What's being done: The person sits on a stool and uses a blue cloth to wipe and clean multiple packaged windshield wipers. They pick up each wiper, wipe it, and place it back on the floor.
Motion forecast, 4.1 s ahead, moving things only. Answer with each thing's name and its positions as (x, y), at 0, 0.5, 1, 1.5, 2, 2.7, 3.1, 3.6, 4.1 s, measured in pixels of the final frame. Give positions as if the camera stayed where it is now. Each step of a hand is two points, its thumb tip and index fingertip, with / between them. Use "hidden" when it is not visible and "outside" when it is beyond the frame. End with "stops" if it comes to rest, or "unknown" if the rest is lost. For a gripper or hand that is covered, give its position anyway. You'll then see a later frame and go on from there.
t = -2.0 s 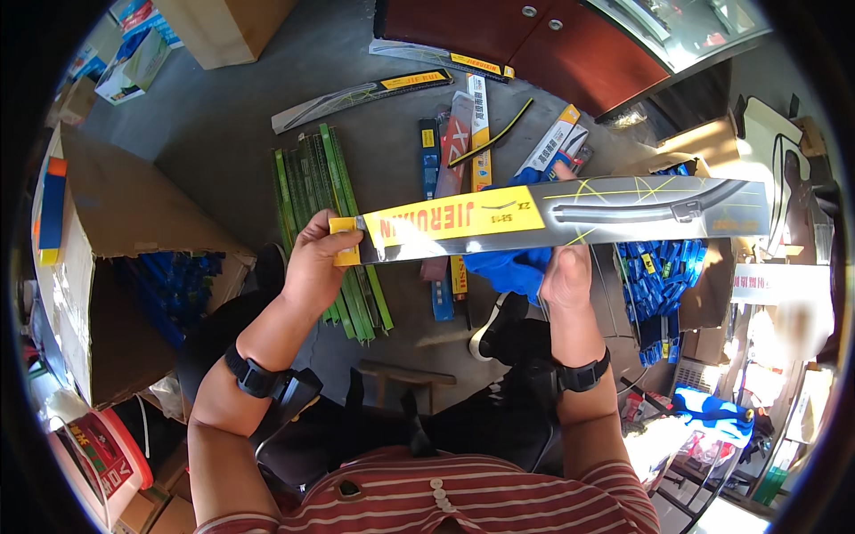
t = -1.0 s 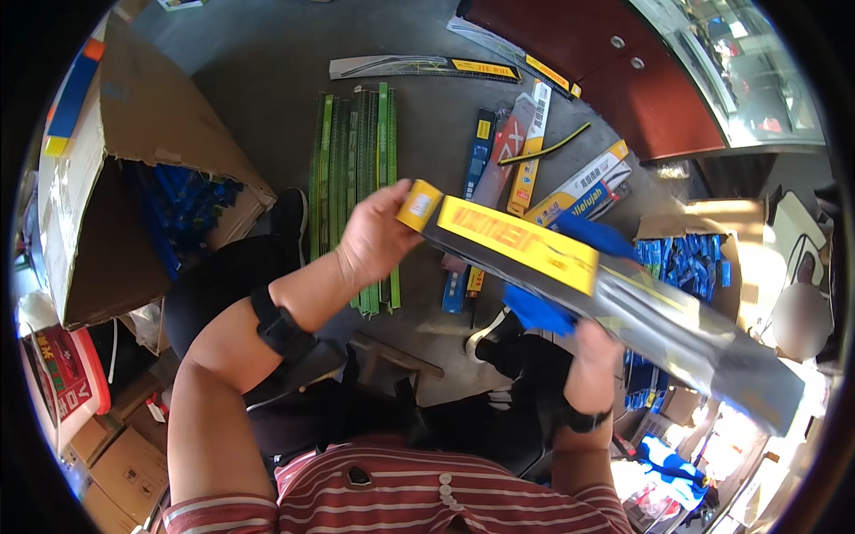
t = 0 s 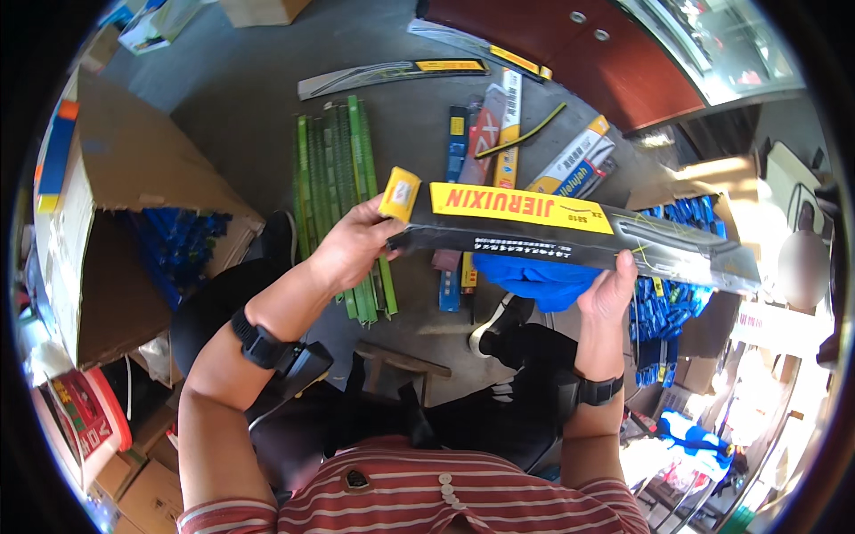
yellow and black JIERUIXIN wiper package: (588, 232) (573, 239) (562, 232) (572, 243) (594, 252) (583, 250) (569, 239) (581, 231) (652, 240)
blue cloth: (537, 279) (532, 287) (525, 284) (549, 290) (557, 219) (558, 291) (534, 290) (552, 281) (619, 270)
left hand: (400, 225)/(410, 208) (396, 231)/(410, 189) (402, 222)/(412, 174) (421, 265)/(415, 214) (427, 307)/(439, 257) (441, 294)/(449, 222) (419, 258)/(423, 187) (390, 223)/(412, 199) (361, 226)/(374, 202)
right hand: (621, 253)/(607, 217) (599, 253)/(589, 218) (604, 250)/(589, 216) (610, 252)/(601, 219) (623, 268)/(615, 224) (622, 268)/(613, 218) (605, 255)/(592, 219) (626, 252)/(616, 216) (685, 277)/(681, 219)

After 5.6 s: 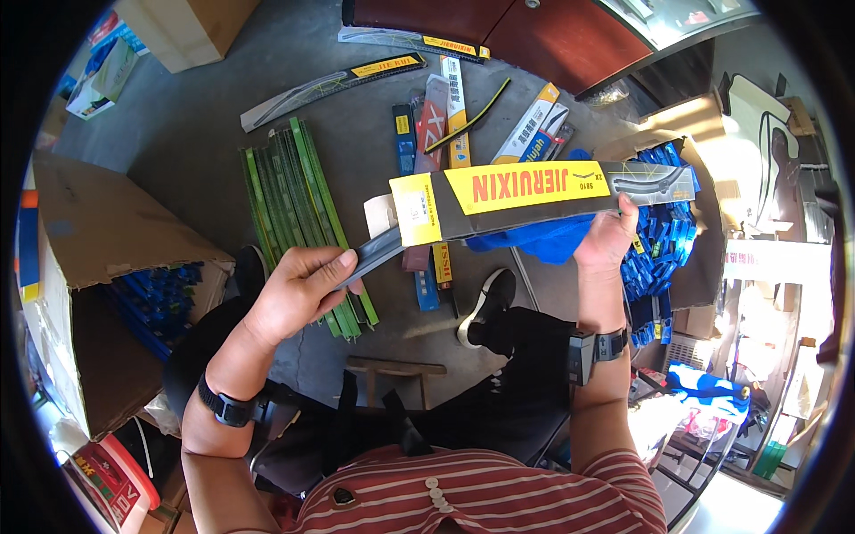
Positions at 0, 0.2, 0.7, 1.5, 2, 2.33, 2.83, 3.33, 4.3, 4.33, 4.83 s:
yellow and black JIERUIXIN wiper package: (574, 191) (568, 185) (623, 185) (628, 211) (630, 215) (624, 213) (624, 213) (550, 179) (500, 209) (498, 208) (435, 239)
blue cloth: (545, 240) (541, 238) (584, 223) (585, 172) (590, 171) (586, 171) (590, 169) (529, 233) (450, 229) (443, 231) (454, 284)
black wiper blade: (377, 250) (365, 243) (405, 195) (413, 254) (407, 255) (416, 253) (412, 252) (336, 286) hidden hidden hidden
left hand: (353, 253)/(360, 289) (332, 243)/(343, 281) (277, 259)/(276, 284) (301, 286)/(287, 278) (308, 280)/(295, 286) (318, 279)/(309, 292) (320, 276)/(318, 301) (341, 242)/(358, 278) (368, 329)/(384, 242) (375, 356)/(387, 244) (394, 363)/(401, 279)
right hand: (625, 194)/(600, 163) (626, 184)/(599, 164) (666, 200)/(650, 172) (683, 229)/(686, 180) (682, 240)/(688, 184) (679, 238)/(682, 177) (684, 238)/(683, 180) (606, 170)/(580, 140) (523, 171)/(496, 173) (522, 170)/(496, 173) (455, 197)/(438, 204)

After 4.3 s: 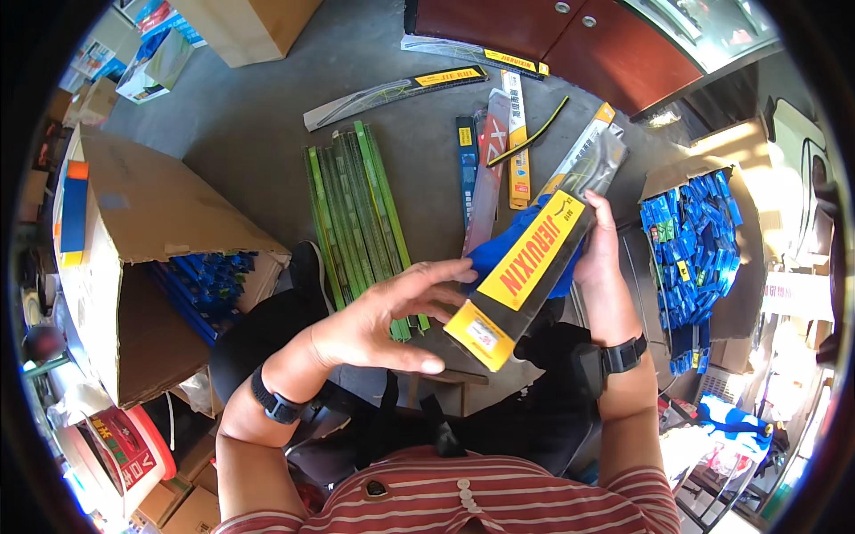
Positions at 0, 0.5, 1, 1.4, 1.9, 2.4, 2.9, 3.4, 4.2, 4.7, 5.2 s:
yellow and black JIERUIXIN wiper package: (557, 227) (497, 252) (479, 251) (437, 259) (387, 209) (255, 117) (260, 126) stops
blue cloth: (508, 246) (512, 298) (502, 295) (483, 300) (466, 308) (471, 330) (500, 310) (541, 290) (510, 216) (514, 226) (511, 237)
yellow and black JIE RUI wiper package: (394, 91) (394, 91) (394, 91) (394, 91) (394, 91) (394, 91) (394, 91) (394, 91) (405, 94) (427, 98) (582, 190)
red X6 wiper package: (488, 176) (488, 176) (488, 176) (488, 176) (488, 176) (488, 176) (509, 166) (504, 160) stops
left hand: (443, 358)/(462, 254) (453, 367)/(471, 289) (430, 351)/(461, 289) (428, 305)/(439, 256) (339, 225)/(362, 203) (213, 158)/(208, 157) (472, 257)/(456, 248) (464, 190)/(454, 182) (336, 130)/(335, 107) (394, 132)/(384, 146) (483, 334)/(485, 309)
right hand: (586, 193)/(561, 193) (521, 214)/(504, 219) (499, 216)/(481, 226) (468, 222)/(443, 247) (459, 256)/(441, 270) (456, 313)/(441, 314) (492, 340)/(474, 325) (580, 302)/(554, 296) (546, 208)/(529, 215) (548, 217)/(527, 222) (530, 247)/(520, 223)

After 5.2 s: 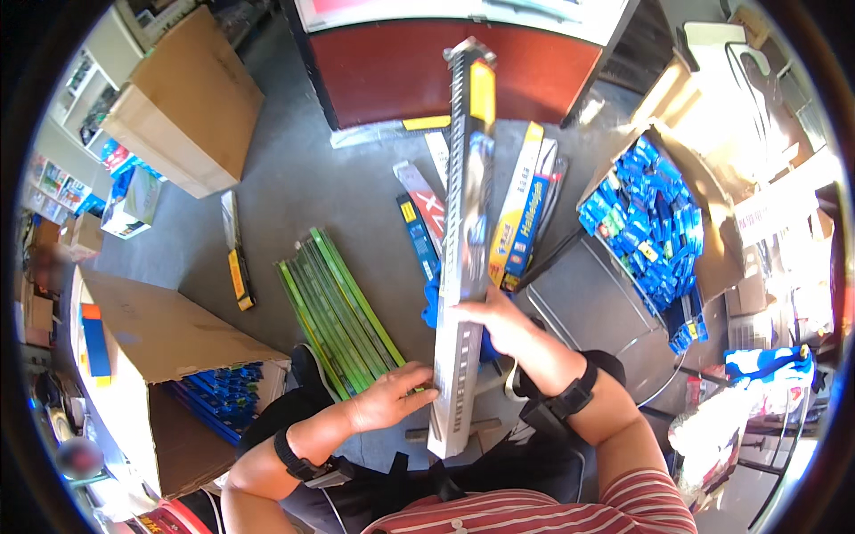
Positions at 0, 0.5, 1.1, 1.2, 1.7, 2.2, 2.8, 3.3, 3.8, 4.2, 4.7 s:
blue cloth: (436, 304) (441, 350) (430, 329) (445, 311) (439, 365) (418, 406) (419, 279) (483, 244) (506, 274) (510, 285) (507, 261)
yellow and black JIE RUI wiper package: (466, 247) (309, 321) (294, 349) (291, 340) (318, 347) (309, 350) (413, 302) (474, 277) (488, 253) (495, 256) (508, 310)
left hand: (437, 392)/(440, 370) (203, 308)/(206, 284) (193, 318)/(209, 285) (190, 318)/(200, 289) (209, 348)/(218, 304) (196, 386)/(217, 335) (302, 378)/(354, 379) (336, 301)/(350, 290) (342, 307)/(345, 299) (361, 334)/(359, 319) (332, 298)/(357, 285)
right hand: (452, 308)/(444, 288) (452, 368)/(442, 328) (437, 376)/(428, 338) (425, 359)/(429, 321) (409, 329)/(433, 329) (405, 326)/(391, 364) (480, 231)/(450, 233) (471, 287)/(497, 224) (545, 233)/(546, 209) (555, 229)/(550, 204) (559, 349)/(589, 256)

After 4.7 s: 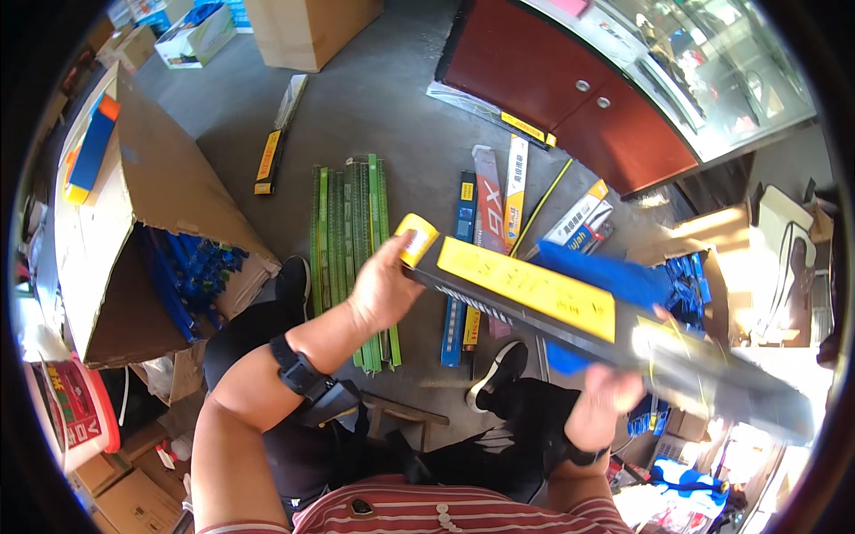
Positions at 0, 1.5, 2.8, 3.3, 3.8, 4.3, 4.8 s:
blue cloth: (608, 287) (575, 325) (601, 257) (529, 317) (505, 329) (472, 310) (493, 326)
yellow and black JIE RUI wiper package: (612, 327) (603, 297) (624, 280) (572, 273) (517, 292) (337, 200) (281, 147)
left hand: (401, 230)/(427, 231) (439, 315)/(455, 274) (400, 305)/(407, 281) (365, 221)/(406, 228) (428, 367)/(426, 294) (348, 248)/(348, 223) (257, 183)/(247, 150)
right hand: (624, 374)/(663, 315) (658, 303)/(639, 277) (681, 303)/(666, 268) (613, 283)/(593, 252) (543, 262)/(524, 264) (512, 277)/(498, 272) (507, 309)/(491, 302)

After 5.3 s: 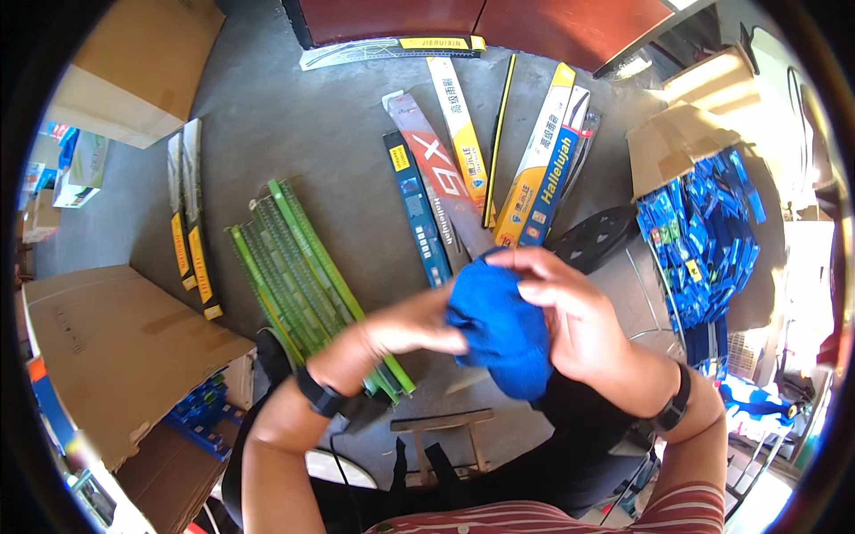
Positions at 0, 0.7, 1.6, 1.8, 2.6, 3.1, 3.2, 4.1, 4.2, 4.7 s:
blue cloth: (500, 324) (382, 232) (384, 234) (383, 231) (426, 467) (447, 497) (451, 500) (442, 528) (440, 529) (417, 508)
yellow and black JIERUIXIN wiper package: (393, 49) (393, 49) (380, 74) (378, 97) (456, 374) (476, 343) (489, 344) (477, 351) (471, 352) (484, 333)
left hand: (468, 315)/(486, 269) (405, 245)/(366, 207) (405, 246)/(369, 205) (402, 248)/(373, 210) (442, 405)/(458, 398) (481, 438)/(497, 420) (487, 449)/(492, 423) (459, 513)/(453, 460) (456, 515)/(452, 464) (429, 460)/(458, 442)
right hand: (526, 283)/(493, 261) (498, 94)/(499, 73) (449, 95)/(454, 97) (444, 105)/(449, 116) (464, 377)/(467, 364) (517, 346)/(455, 358) (527, 334)/(469, 356) (512, 314)/(469, 321) (511, 311)/(468, 323) (508, 315)/(478, 305)

